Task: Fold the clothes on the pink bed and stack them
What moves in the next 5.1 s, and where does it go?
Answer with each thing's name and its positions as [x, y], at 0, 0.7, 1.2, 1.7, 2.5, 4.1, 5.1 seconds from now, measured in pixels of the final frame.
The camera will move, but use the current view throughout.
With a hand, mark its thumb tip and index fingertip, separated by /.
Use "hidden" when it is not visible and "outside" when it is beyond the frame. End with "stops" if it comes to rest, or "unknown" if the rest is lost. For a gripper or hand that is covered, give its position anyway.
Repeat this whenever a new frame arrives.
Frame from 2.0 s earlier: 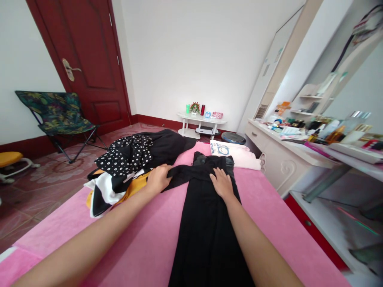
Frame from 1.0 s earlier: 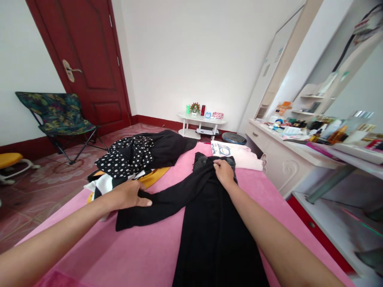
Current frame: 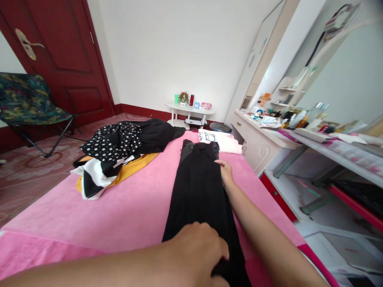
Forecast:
black long-sleeved garment with leather panels: [199, 201] [202, 194] [206, 193] [205, 195] [200, 209] [203, 189] [202, 160]
right hand: [216, 162]/[214, 160] [212, 151]/[214, 154] [211, 145]/[211, 146] [201, 149]/[198, 145] [215, 202]/[210, 185] [229, 174]/[219, 172] [221, 139]/[223, 139]

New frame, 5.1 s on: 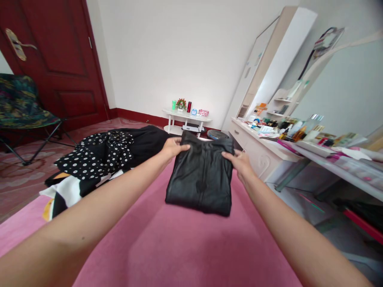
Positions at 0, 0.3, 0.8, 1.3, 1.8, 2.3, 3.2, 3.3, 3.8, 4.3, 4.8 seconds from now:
black long-sleeved garment with leather panels: [202, 175] [205, 148] [193, 184] [192, 183] [193, 182] [193, 182] [192, 184] [193, 184] [196, 182] [186, 192] [183, 184]
left hand: [190, 144]/[186, 140] [176, 151]/[179, 142] [167, 180]/[176, 174] [193, 166]/[193, 158] unknown
right hand: [223, 152]/[225, 151] [231, 164]/[229, 154] [235, 189]/[223, 179] [198, 165]/[201, 158] [198, 165]/[201, 158] [199, 168]/[203, 161] [208, 183]/[216, 177] [208, 183]/[216, 177] [209, 178]/[217, 171] [194, 192]/[194, 172] [186, 187]/[182, 163]

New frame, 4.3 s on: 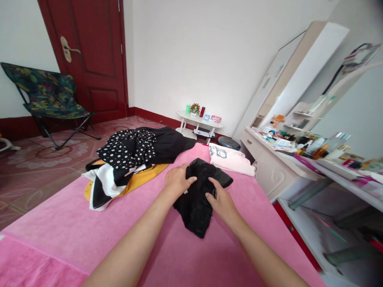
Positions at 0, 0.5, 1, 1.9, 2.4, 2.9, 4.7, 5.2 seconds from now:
black long-sleeved garment with leather panels: [201, 194] [198, 183] [196, 183] [235, 185] [246, 155] [231, 149] [236, 154] [236, 154]
left hand: [196, 179]/[189, 166] [194, 202]/[200, 178] [191, 198]/[199, 183] [199, 159]/[206, 155] [202, 178]/[202, 171] [202, 178]/[202, 171] unknown
right hand: [209, 195]/[210, 176] [202, 189]/[200, 166] [197, 196]/[188, 173] [240, 192]/[235, 181] [250, 158]/[251, 151] [233, 166]/[229, 156] [205, 184]/[207, 176] [206, 184]/[208, 176]

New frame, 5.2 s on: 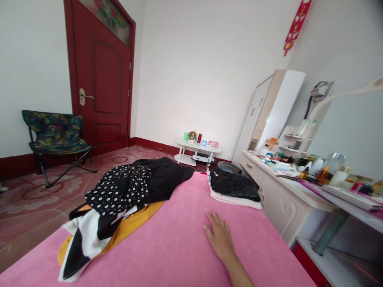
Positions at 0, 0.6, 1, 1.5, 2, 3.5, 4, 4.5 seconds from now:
black dress with polka-dot sleeves: [135, 183] [135, 183] [132, 187] [138, 184] [181, 181] [215, 232] [241, 254] [219, 269]
right hand: [207, 226]/[208, 214] [207, 225]/[208, 214] [207, 225]/[208, 214] [208, 225]/[209, 215] [229, 215]/[223, 210] [285, 210]/[286, 214] unknown

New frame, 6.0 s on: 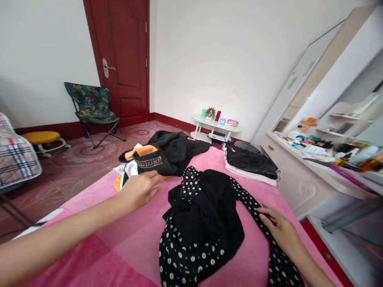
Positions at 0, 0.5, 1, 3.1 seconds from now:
black dress with polka-dot sleeves: [205, 219] [203, 217] [202, 219] [239, 238]
dark top with gold pattern and orange trim: [168, 152] [166, 144] [164, 150] [156, 151]
left hand: [163, 190]/[164, 187] [148, 142]/[156, 137] [128, 167]/[134, 168] [188, 165]/[189, 164]
right hand: [259, 216]/[255, 211] [252, 220]/[250, 213] [253, 220]/[250, 213] [314, 203]/[306, 204]

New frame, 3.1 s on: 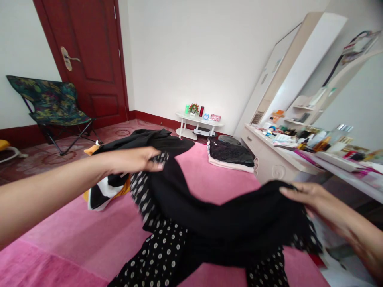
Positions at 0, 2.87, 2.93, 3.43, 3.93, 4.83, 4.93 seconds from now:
black dress with polka-dot sleeves: [215, 227] [195, 242] [195, 242] [202, 211] [201, 211] [201, 220] [201, 221]
left hand: [163, 162]/[165, 161] [159, 235]/[160, 241] [181, 212]/[185, 212] [195, 180]/[192, 170] stops
right hand: [280, 183]/[274, 185] [265, 240]/[255, 230] [254, 222]/[246, 214] [230, 169]/[233, 169] [233, 168]/[233, 167] [245, 177]/[251, 172] unknown

